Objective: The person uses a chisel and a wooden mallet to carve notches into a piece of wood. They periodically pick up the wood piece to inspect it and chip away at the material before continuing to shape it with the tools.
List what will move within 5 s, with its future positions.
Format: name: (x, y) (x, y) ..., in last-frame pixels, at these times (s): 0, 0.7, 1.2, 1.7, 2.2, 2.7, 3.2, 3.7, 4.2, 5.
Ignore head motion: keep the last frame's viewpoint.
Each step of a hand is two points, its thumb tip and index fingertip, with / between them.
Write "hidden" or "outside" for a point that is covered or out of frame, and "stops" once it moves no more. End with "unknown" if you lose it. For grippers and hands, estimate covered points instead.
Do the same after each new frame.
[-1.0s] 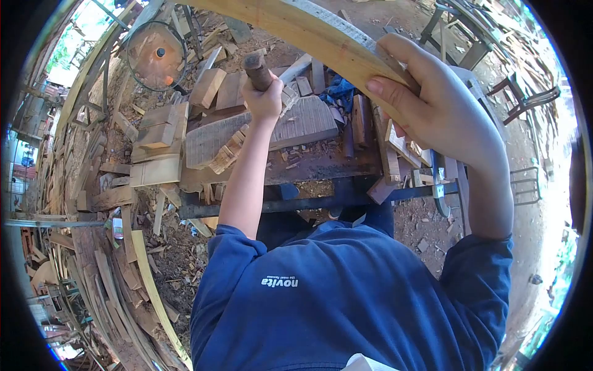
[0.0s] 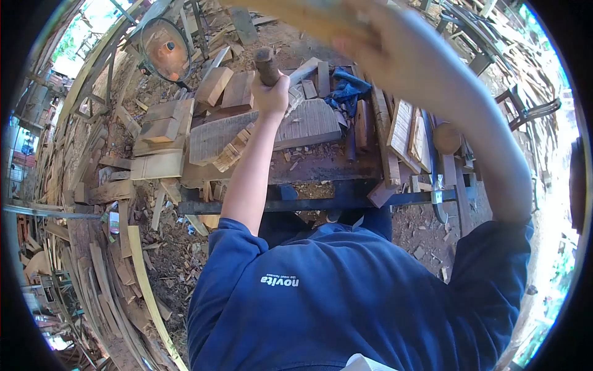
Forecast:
chisel with wooden handle: (271, 79) (271, 74) (272, 77) (264, 91) (208, 180) (228, 188) (232, 202) (230, 211) (247, 219) (277, 232)
slightly curved wooden bar (mallet): (301, 15) hidden hidden (348, 37) (353, 103) (345, 120) (339, 116) (337, 132) stops
notched wood strip: (250, 133) (250, 133) (250, 133) (250, 133) (250, 133) (261, 126) (247, 138) (244, 150) (261, 153) (284, 156)
left hand: (283, 76)/(281, 77) (282, 74)/(280, 76) (287, 77)/(284, 79) (273, 81)/(266, 80) (213, 160)/(207, 167) (220, 163)/(221, 170) (216, 179)/(221, 183) (217, 191)/(221, 196) (258, 205)/(246, 198) (300, 216)/(281, 205)
right hand: (341, 41)/(345, 24) (335, 38)/(336, 27) (342, 33)/(334, 20) (376, 88)/(372, 73) (366, 153)/(375, 148) (354, 178)/(364, 158) (347, 162)/(354, 145) (269, 167)/(265, 148) (294, 137)/(282, 148) (297, 178)/(281, 184)

